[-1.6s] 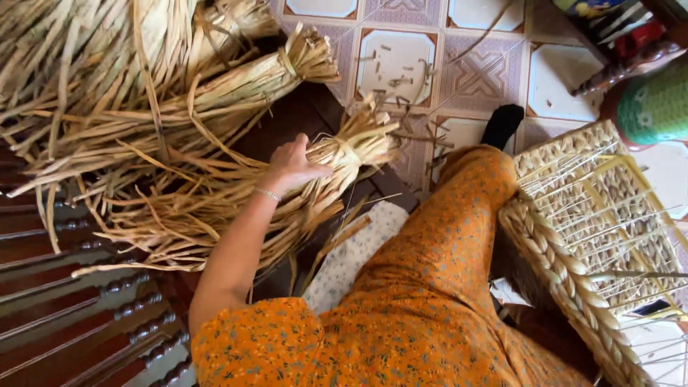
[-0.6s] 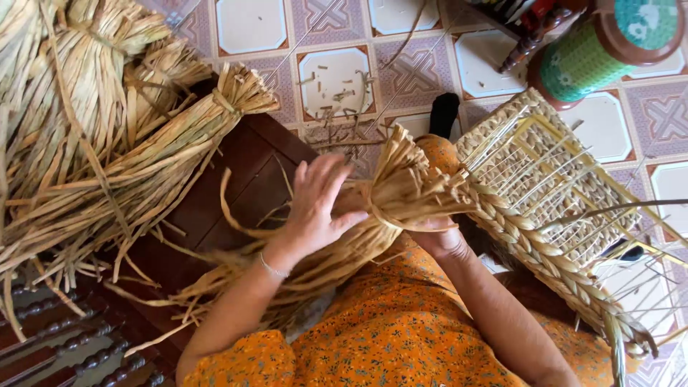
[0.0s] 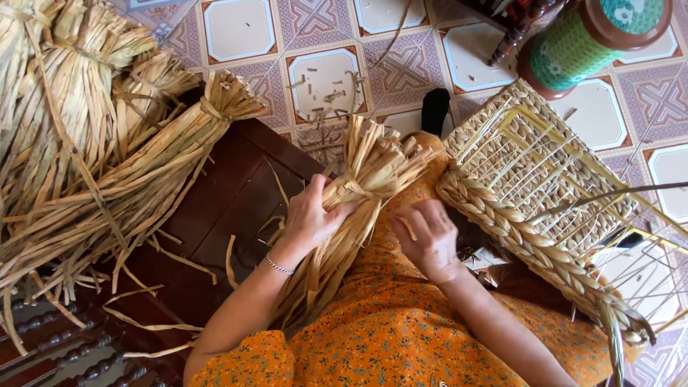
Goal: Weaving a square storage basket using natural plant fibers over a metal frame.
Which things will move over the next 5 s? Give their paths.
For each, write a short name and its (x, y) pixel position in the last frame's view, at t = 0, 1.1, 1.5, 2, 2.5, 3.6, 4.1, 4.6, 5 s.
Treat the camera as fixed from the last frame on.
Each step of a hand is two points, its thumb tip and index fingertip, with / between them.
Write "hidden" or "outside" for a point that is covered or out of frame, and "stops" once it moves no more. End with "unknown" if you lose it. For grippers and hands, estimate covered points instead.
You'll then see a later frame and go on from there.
bundle of dried golden fibers: (331, 242) (336, 247) (335, 250) (338, 251) (331, 241) (266, 217) (273, 193) stops
long dried fiber strand: hidden hidden hidden hidden hidden hidden hidden (388, 239) (426, 236)
left hand: (356, 205)/(330, 188) (350, 200)/(362, 192) (351, 200)/(361, 197) (359, 199)/(357, 200) (311, 175)/(314, 178) (310, 217)/(300, 175) (321, 183)/(319, 183) (377, 239)/(381, 232) (365, 211)/(371, 204)
right hand: (394, 217)/(402, 203) (385, 204)/(386, 203) (387, 205)/(389, 207) (377, 204)/(384, 204) (409, 201)/(407, 201) (382, 252)/(381, 246) (386, 248)/(385, 241) (388, 241)/(383, 216) (470, 245)/(471, 242)

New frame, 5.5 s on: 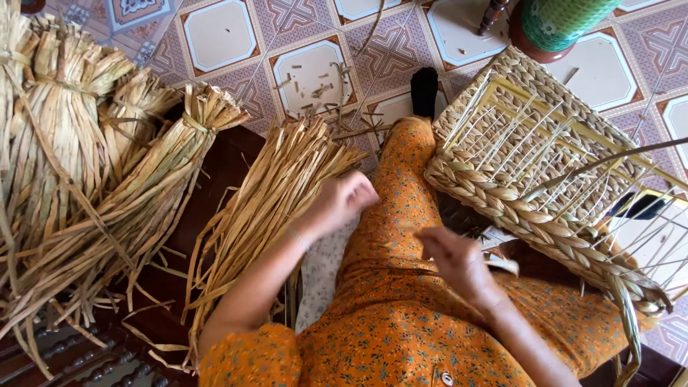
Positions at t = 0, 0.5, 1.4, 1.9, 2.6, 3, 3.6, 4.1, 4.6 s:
partly woven basket on yellow metal frame: (543, 181) (543, 181) (543, 181) (535, 203) (517, 194) (510, 189) (505, 191) (513, 195) (495, 192)
long dried fiber strand: (406, 226) (445, 204) (561, 245) (647, 332) outside (684, 367) (648, 336) outside outside
left hand: (374, 198)/(367, 195) (375, 169)/(371, 166) (570, 260)/(567, 241) (596, 272)/(591, 273) (584, 297)/(589, 295) (589, 292)/(588, 292) (585, 266)/(588, 268) (600, 304)/(613, 295) (601, 311)/(592, 303)
right hand: (426, 246)/(419, 235) (451, 222)/(444, 219) (537, 253)/(536, 243) (647, 352)/(648, 336) (617, 309)/(627, 305) (587, 294)/(609, 297) (604, 346)/(632, 342) (669, 332)/(672, 328) (661, 306)/(675, 303)

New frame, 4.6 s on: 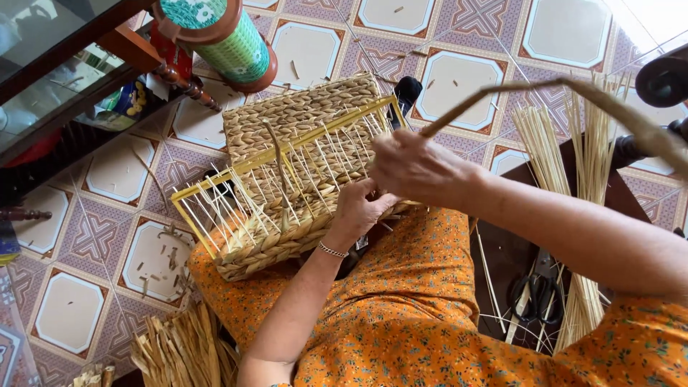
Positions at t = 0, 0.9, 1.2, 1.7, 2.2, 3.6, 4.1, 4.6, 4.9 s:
long dried fiber strand: (505, 88) (539, 125) (512, 182) (437, 169) (510, 142) (469, 211) (446, 218) (436, 205) (424, 211)
left hand: (397, 197)/(392, 196) (387, 198)/(385, 203) (388, 179)/(379, 174) (383, 177)/(389, 179) (399, 193)/(398, 173) (399, 194)/(394, 191) (395, 176)/(389, 176) (261, 221)/(264, 216) (183, 276)/(182, 274)
right hand: (388, 171)/(385, 165) (404, 183)/(427, 169) (421, 187)/(435, 184) (431, 195)/(435, 187) (437, 170)/(432, 167) (406, 184)/(425, 172) (412, 186)/(430, 178) (417, 170)/(430, 173) (423, 176)/(432, 181)

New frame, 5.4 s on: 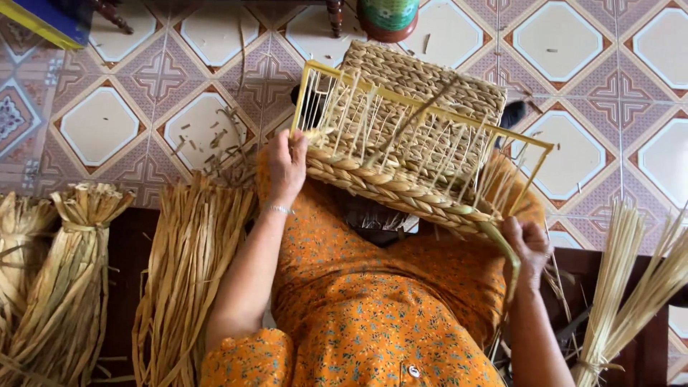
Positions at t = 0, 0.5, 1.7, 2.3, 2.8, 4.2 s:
partly woven basket on yellow metal frame: (409, 153) (423, 159) (431, 155) (408, 148) (420, 154) (392, 156)
long dried fiber strand: (507, 249) (511, 247) (575, 289) (575, 289) (535, 288) hidden
long dried fiber strand: hidden hidden (447, 223) (558, 256) (584, 282) (554, 273)
left hand: (306, 136)/(301, 138) (265, 159)/(257, 148) (420, 229)/(421, 218) (486, 210)/(491, 199) (480, 234)/(479, 232) (478, 216)/(478, 213)
right hand: (516, 220)/(516, 230) (523, 234)/(526, 239) (497, 248)/(499, 232) outside (496, 228)/(506, 228) (509, 207)/(501, 198)

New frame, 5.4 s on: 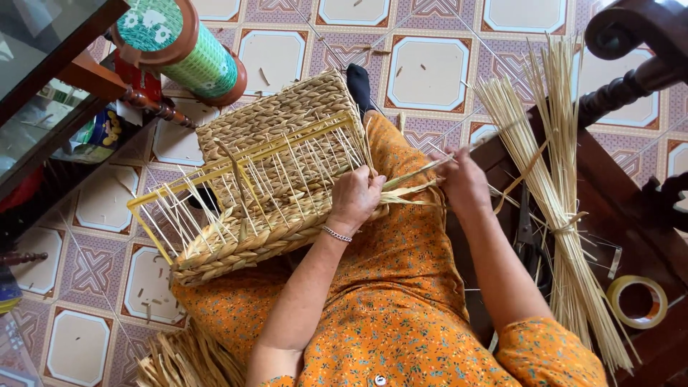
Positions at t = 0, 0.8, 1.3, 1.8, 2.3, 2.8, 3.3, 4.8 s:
partly woven basket on yellow metal frame: (263, 202) (265, 202) (239, 185) (256, 169) (246, 194) (242, 193) (242, 190) (242, 196)
long dried fiber strand: (419, 190) (388, 178) (347, 173) (379, 217) (354, 226) (246, 243) (251, 242) hidden
left hand: (381, 178)/(375, 182) (390, 176)/(375, 191) (307, 168)/(298, 190) (203, 248)/(215, 253) (208, 267)/(190, 258) (239, 265)/(224, 241) (238, 257)/(227, 241) (250, 280)/(245, 258)
right hand: (456, 158)/(444, 157) (397, 173)/(396, 168) (367, 170)/(364, 174) (285, 247)/(282, 239) (277, 259)/(273, 252) (259, 238)/(253, 233) (268, 235)/(274, 232) (240, 244)/(240, 238)

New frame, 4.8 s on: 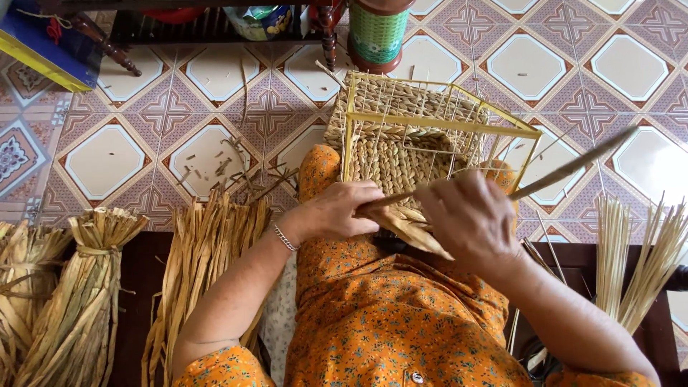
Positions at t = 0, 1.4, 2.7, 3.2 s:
left hand: (376, 228)/(382, 208) (386, 190)/(397, 181) (398, 213)/(398, 212) (402, 194)/(401, 186)
right hand: (425, 199)/(426, 194) (397, 249)/(409, 214) (416, 214)/(435, 207) (436, 229)/(444, 211)

